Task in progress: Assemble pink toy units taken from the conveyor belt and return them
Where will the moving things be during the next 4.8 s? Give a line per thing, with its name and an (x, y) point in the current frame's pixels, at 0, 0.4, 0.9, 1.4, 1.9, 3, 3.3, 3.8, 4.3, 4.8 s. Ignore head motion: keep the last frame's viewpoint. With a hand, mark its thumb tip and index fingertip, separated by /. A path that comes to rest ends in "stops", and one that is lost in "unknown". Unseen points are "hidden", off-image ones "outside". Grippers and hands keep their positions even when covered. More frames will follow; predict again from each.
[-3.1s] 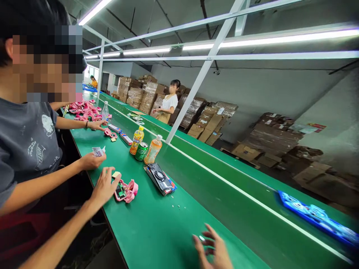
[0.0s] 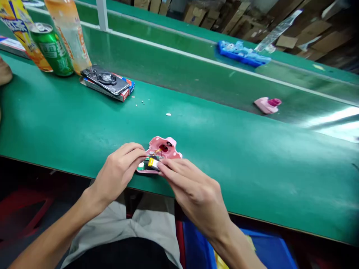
pink toy camera: (159, 155) (159, 152) (162, 156) (156, 169) hidden hidden hidden hidden hidden (172, 126)
left hand: (144, 157)/(150, 158) (147, 165)/(149, 159) (148, 176)/(153, 162) (146, 175)/(154, 167) (103, 122)/(124, 103) (148, 117)/(158, 111) (142, 115)/(155, 110) (147, 85)/(160, 85) (155, 103)/(159, 102) (145, 113)/(146, 113)
right hand: (168, 171)/(153, 166) (169, 174)/(153, 165) (167, 181)/(159, 174) (146, 151)/(175, 148) (144, 126)/(129, 110) (155, 108)/(174, 125) (160, 114)/(173, 124) (157, 72)/(178, 92) (182, 107)/(171, 117) (173, 131)/(165, 131)

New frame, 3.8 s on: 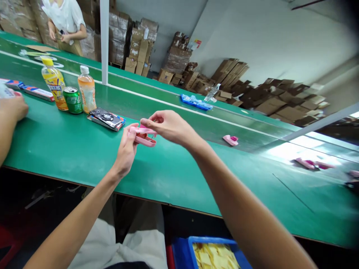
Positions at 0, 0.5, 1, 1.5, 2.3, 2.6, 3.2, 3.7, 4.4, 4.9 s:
pink toy camera: (143, 135) (152, 139) (143, 143) (140, 150) (179, 122) (184, 128) stops
pink toy camera: hidden hidden hidden hidden hidden (72, 130) (78, 148) (131, 168) (128, 167) (133, 167)
yellow adhesive backing paper: hidden hidden hidden hidden hidden (54, 122) hidden hidden hidden (169, 202)
left hand: (135, 128)/(141, 127) (139, 135)/(141, 134) (134, 140)/(135, 140) (135, 146)/(133, 146) (127, 176)/(124, 158) (122, 168)/(123, 159) (74, 142)/(72, 144) (131, 161)/(134, 153) (125, 160)/(131, 153) (121, 154)/(122, 148)
right hand: (139, 124)/(150, 130) (150, 137)/(148, 142) (148, 149)/(146, 150) (148, 159)/(149, 158) (177, 125)/(181, 123) (176, 123)/(191, 121) (84, 140)/(94, 149) (131, 159)/(129, 160) (128, 161)/(123, 166) (177, 210)/(172, 207)

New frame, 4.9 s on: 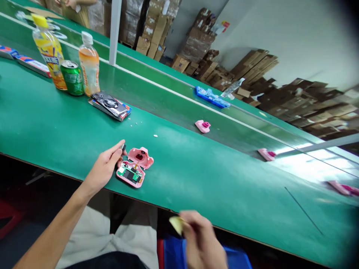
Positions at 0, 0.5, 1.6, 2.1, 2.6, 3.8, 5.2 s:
pink toy camera: (135, 167) (142, 166) (137, 163) (137, 164) (138, 165) (136, 131) (151, 141)
left hand: (122, 148)/(124, 141) (131, 174)/(145, 166) (126, 168)/(130, 168) (123, 179)/(132, 171) (124, 180)/(133, 172) (122, 113)/(139, 119) (141, 132)/(143, 130)

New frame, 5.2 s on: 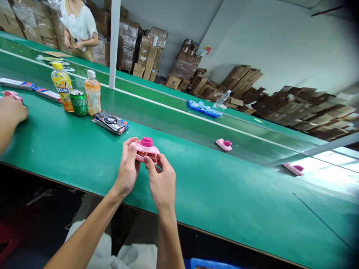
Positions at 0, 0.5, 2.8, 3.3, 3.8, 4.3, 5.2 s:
pink toy camera: (145, 150) (150, 162) (215, 144) stops
pink toy camera: hidden hidden (111, 155) (140, 166) (141, 164) (135, 167) (133, 168)
left hand: (135, 142)/(137, 140) (143, 156)/(144, 152) (117, 167)/(112, 151) (122, 174)/(122, 168) (116, 167)/(119, 165) (121, 162)/(122, 156) (124, 163)/(126, 156)
right hand: (145, 153)/(145, 153) (161, 163)/(154, 160) unknown

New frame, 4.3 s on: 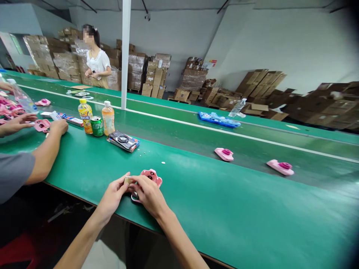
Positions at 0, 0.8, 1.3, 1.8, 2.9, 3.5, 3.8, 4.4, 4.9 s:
pink toy camera: (146, 185) (144, 185) (142, 188) (145, 188) (143, 182) (145, 184) (145, 187) (143, 189) (134, 170)
yellow adhesive backing paper: (128, 180) (126, 183) outside hidden hidden hidden hidden hidden hidden
left hand: (133, 180)/(133, 173) (135, 181)/(137, 174) (132, 183)/(131, 174) (138, 199)/(144, 181) (136, 189)/(140, 191) (138, 197)/(145, 193) (138, 201)/(144, 198) (139, 202)/(143, 197) (121, 162)/(132, 151)
right hand: (132, 183)/(126, 180) (132, 190)/(129, 186) outside outside/(247, 260) (152, 206)/(145, 199) (153, 207)/(141, 195) (168, 189)/(164, 187) (140, 180)/(152, 179) (138, 160)/(128, 159)

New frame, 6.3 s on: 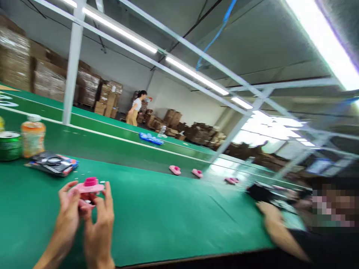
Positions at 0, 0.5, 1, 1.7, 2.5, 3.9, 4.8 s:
pink toy camera: (87, 193) (83, 195) (78, 198) (135, 163) (141, 158) (141, 158) hidden
pink toy camera: hidden hidden hidden hidden hidden (42, 197) (75, 222)
yellow adhesive backing paper: hidden hidden hidden hidden hidden (12, 195) (57, 207)

